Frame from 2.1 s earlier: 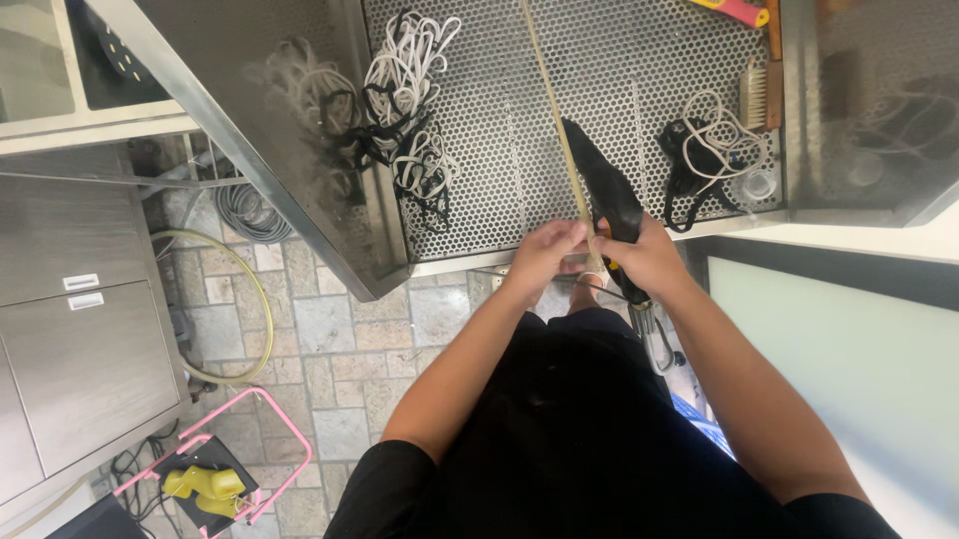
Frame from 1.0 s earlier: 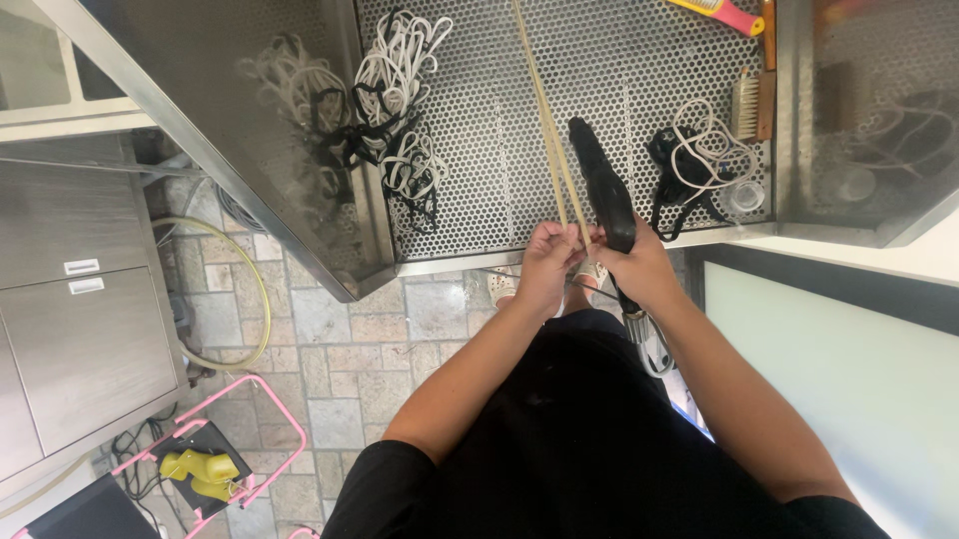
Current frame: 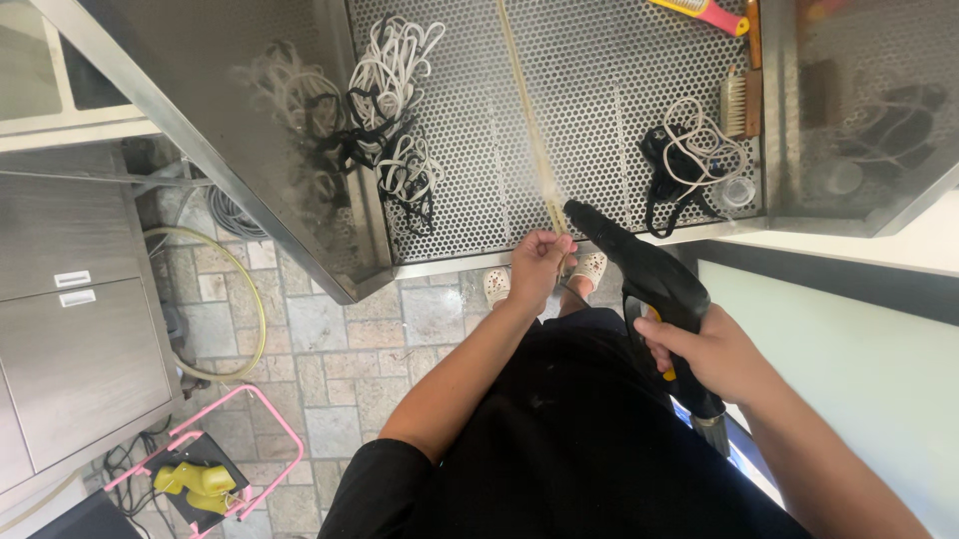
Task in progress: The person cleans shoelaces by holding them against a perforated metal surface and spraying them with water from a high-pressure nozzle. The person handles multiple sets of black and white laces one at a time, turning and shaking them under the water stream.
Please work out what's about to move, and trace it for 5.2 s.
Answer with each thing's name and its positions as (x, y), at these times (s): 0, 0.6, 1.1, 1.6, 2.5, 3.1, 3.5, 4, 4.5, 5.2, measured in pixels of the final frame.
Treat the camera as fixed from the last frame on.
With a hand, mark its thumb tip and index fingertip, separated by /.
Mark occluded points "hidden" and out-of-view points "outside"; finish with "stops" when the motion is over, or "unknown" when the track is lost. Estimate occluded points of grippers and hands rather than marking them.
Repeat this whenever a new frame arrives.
black spray gun with yellow trigger: (656, 279) (658, 222) (642, 236) (619, 166) (662, 114) (672, 141) (637, 131) (630, 63) (613, 27) outside
beige shoelace: (533, 132) (533, 132) (526, 124) (529, 122) (534, 105) stops
left hand: (566, 238)/(564, 241) (568, 240)/(564, 241) (566, 240)/(564, 242) (563, 242)/(560, 244) (558, 244)/(558, 227) (584, 246)/(586, 232) (586, 246)/(589, 238) stops
right hand: (643, 323)/(650, 327) (636, 274)/(643, 278) (622, 278)/(631, 282) (595, 216)/(605, 220) (642, 170)/(645, 171) (650, 191)/(662, 199) (617, 175)/(627, 182) (606, 115)/(615, 124) (591, 78)/(602, 84) outside

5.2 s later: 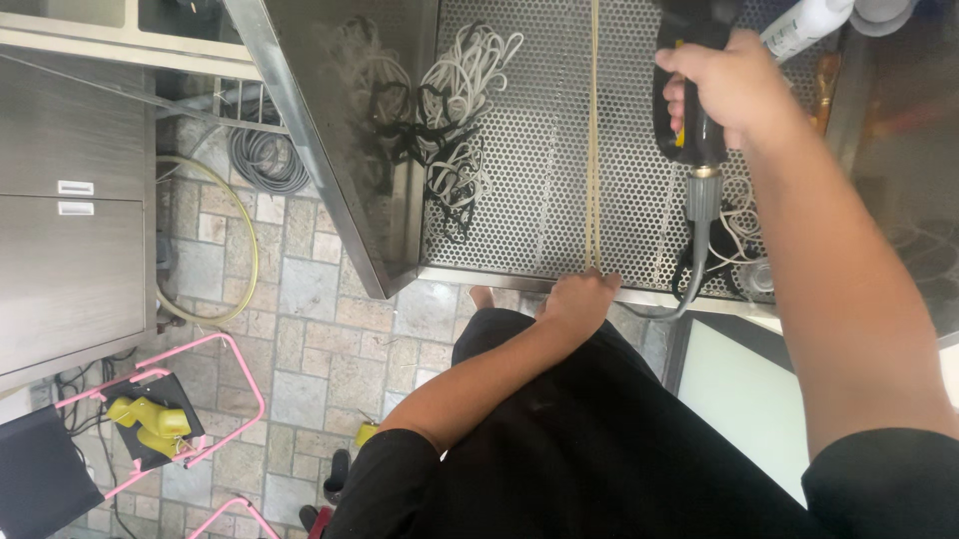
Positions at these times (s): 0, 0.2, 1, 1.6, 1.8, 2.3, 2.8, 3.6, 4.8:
black spray gun with yellow trigger: (694, 37) (693, 36) (709, 151) (699, 172) (748, 100) (735, 225) (768, 239) (722, 221) (712, 86)
beige shoelace: (593, 142) (593, 144) (592, 149) (597, 158) (588, 154) (564, 101) (563, 94) (562, 81) (575, 77)
left hand: (599, 294)/(602, 284) (599, 296)/(602, 286) (592, 283)/(589, 284) (594, 292)/(597, 292) (583, 285)/(581, 282) (557, 182)/(535, 173) (561, 171)/(553, 173) (549, 155)/(541, 155) (575, 174)/(571, 173)
right hand: (663, 54)/(672, 61) (662, 58)/(673, 71) (680, 196)/(691, 203) (671, 207)/(677, 215) (708, 145)/(707, 144) (714, 261)/(714, 255) (740, 277)/(740, 270) (694, 253)/(694, 257) (674, 128)/(678, 139)

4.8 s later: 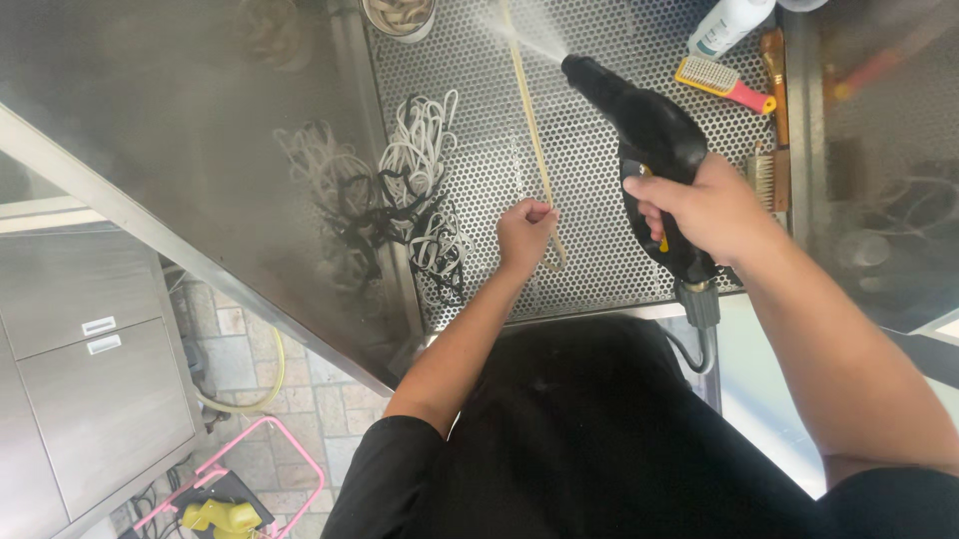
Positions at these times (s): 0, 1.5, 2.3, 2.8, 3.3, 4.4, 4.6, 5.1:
black spray gun with yellow trigger: (659, 138) (604, 72) (620, 109) (619, 158) (611, 178) (618, 183) stops
beige shoelace: (532, 120) (527, 115) (517, 117) (513, 139) (519, 138) (531, 147) (538, 211) (530, 236)
left hand: (555, 214)/(551, 212) (555, 215)/(551, 212) (542, 209)/(547, 214) (563, 297)/(561, 294) (548, 281)/(540, 278) (549, 304)/(552, 297) (523, 282)/(522, 275) (518, 295)/(520, 275)
right hand: (631, 188)/(638, 196) (581, 117)/(588, 123) (602, 151)/(605, 148) (626, 180)/(673, 157) (606, 204)/(651, 160) (547, 327)/(539, 249) (532, 308)/(523, 272) (533, 294)/(528, 282)

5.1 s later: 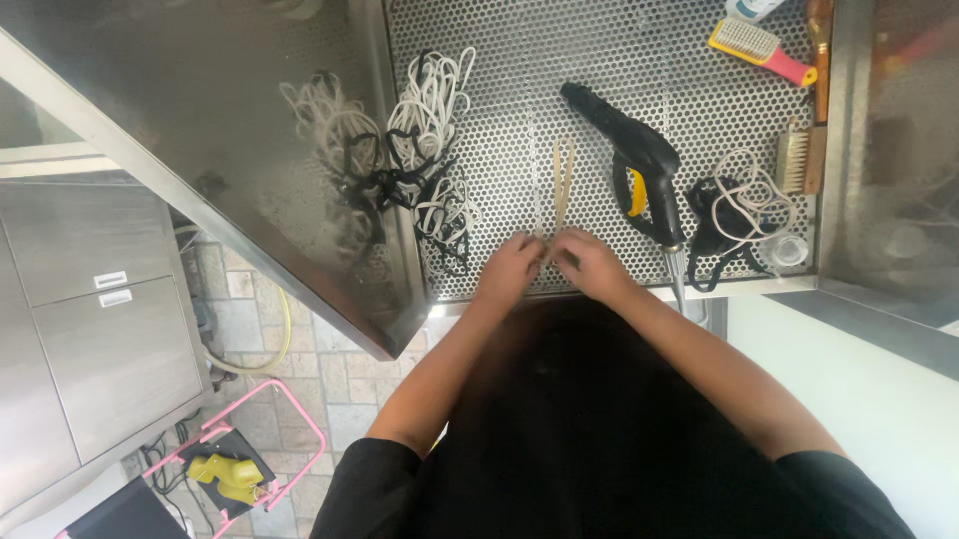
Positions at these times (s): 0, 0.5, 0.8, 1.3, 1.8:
beige shoelace: (560, 202) (674, 260) (938, 269) (740, 205) (748, 266)
white shoelace: (442, 207) (442, 207) (453, 203) (461, 211) (574, 283)
left hand: (539, 266)/(542, 245) (605, 270)/(614, 246) (503, 218)/(497, 203) (481, 226)/(477, 221) (570, 313)/(565, 295)
right hand: (555, 265)/(551, 252) (653, 266)/(659, 248) (884, 256)/(894, 251) (727, 205)/(751, 177) (581, 248)/(566, 249)

